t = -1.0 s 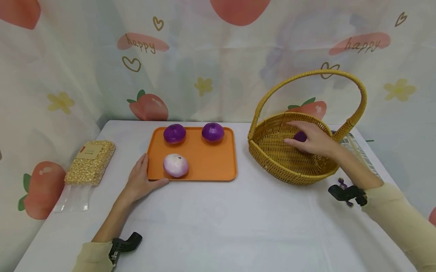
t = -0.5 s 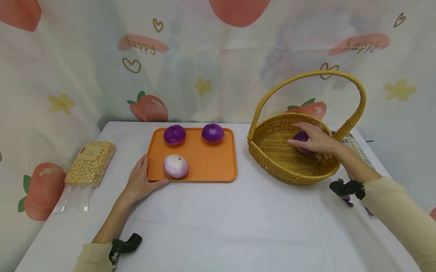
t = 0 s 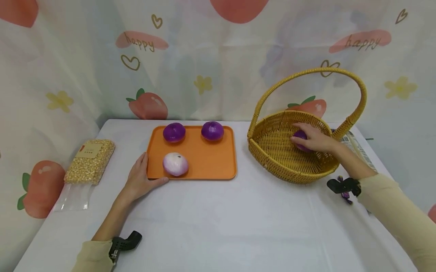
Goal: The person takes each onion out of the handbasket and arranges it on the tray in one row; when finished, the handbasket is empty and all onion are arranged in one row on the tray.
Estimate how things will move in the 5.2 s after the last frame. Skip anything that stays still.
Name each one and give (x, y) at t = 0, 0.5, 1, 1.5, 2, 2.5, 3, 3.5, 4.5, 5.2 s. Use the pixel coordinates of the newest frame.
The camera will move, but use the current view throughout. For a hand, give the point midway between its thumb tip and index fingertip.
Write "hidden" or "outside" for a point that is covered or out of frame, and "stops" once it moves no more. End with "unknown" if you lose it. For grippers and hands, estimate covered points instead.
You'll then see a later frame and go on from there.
purple onion: (302, 141) (304, 140) (301, 140) (300, 140) (299, 141) (298, 141) (298, 138) (297, 135) (290, 136) (281, 141)
right hand: (299, 132) (302, 134) (300, 136) (298, 137) (297, 137) (297, 138) (296, 135) (294, 129) (289, 129) (280, 134)

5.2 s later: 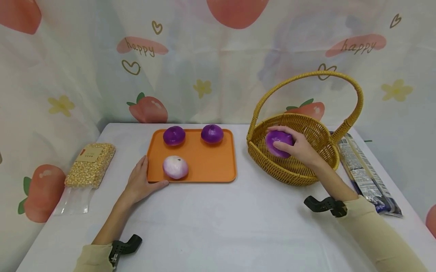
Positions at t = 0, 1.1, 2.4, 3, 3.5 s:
purple onion: (279, 144) (253, 153) (217, 162) (215, 165) (214, 165)
right hand: (278, 137) (252, 146) (216, 156) stops

